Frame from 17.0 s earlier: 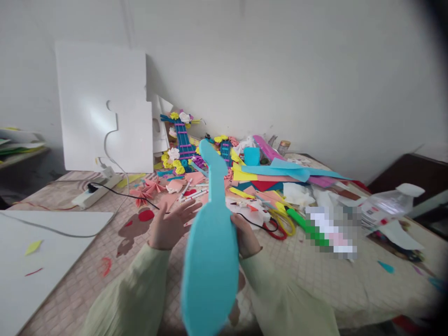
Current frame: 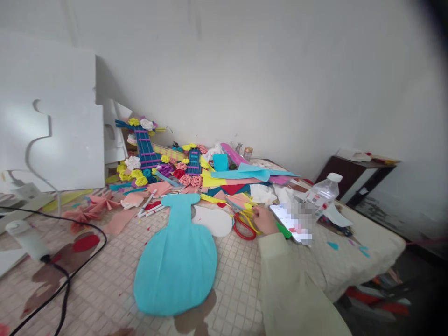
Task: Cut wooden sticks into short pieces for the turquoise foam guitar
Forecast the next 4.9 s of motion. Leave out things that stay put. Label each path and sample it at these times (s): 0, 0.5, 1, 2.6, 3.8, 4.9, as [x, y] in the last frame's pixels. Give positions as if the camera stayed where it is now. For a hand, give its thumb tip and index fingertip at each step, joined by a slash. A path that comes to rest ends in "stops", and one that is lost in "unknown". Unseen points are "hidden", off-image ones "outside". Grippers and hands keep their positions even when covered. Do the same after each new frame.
red and yellow scissors: [244, 222] [245, 245] [203, 292] [273, 299] hidden hidden
small red paper scrap: hidden hidden hidden [225, 262] [154, 199] [153, 206]
thin wooden stick: hidden hidden hidden hidden [238, 214] [255, 215]
right hand: [254, 215]/[249, 211] [258, 232]/[255, 225] [230, 299]/[230, 279] outside/[251, 297] unknown

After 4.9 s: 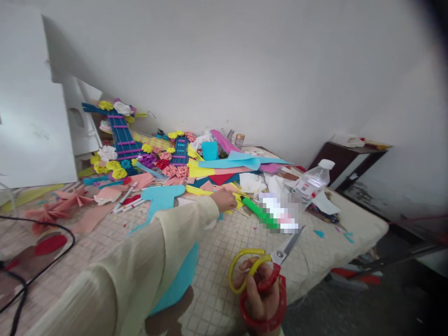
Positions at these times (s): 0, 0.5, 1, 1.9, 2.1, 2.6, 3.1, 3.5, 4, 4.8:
red and yellow scissors: hidden [261, 262] [208, 203] [185, 204] [180, 212] [196, 197] [200, 196] [211, 192] [196, 200] [190, 210]
thin wooden stick: [239, 208] [211, 193] [43, 253] [76, 191] [68, 191] [104, 209] [123, 215] [121, 214] [118, 216] [75, 199]
left hand: [239, 207]/[239, 202] [200, 175]/[201, 179] [140, 242]/[153, 261] [144, 186]/[155, 180] [140, 184]/[152, 180] [163, 201]/[173, 196] [171, 208]/[180, 204] [170, 205]/[178, 204] [172, 209]/[181, 208] [146, 186]/[155, 186]

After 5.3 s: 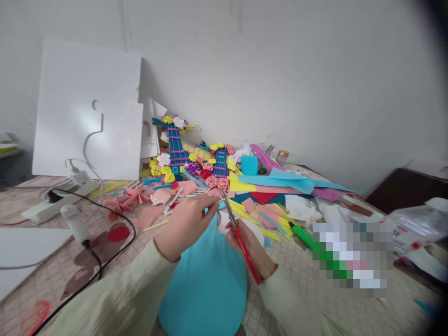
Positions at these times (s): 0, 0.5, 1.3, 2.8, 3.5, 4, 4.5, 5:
red and yellow scissors: [238, 234] [237, 234] [239, 238] [240, 243] [243, 242] stops
thin wooden stick: [187, 212] [188, 218] [186, 223] [181, 224] [189, 219] [190, 220] [189, 223] [186, 223]
left hand: [217, 205]/[222, 208] [220, 210]/[226, 206] [220, 213]/[225, 213] [221, 216]/[221, 215] [224, 216]/[226, 217] [223, 216]/[229, 214] [224, 216]/[229, 213] [224, 217]/[225, 216]
right hand: [225, 234]/[227, 229] [225, 234]/[226, 230] [231, 244]/[233, 237] [230, 250]/[234, 242] [226, 242]/[232, 220] [226, 252]/[235, 212] [233, 249]/[230, 218] [235, 248]/[227, 232]

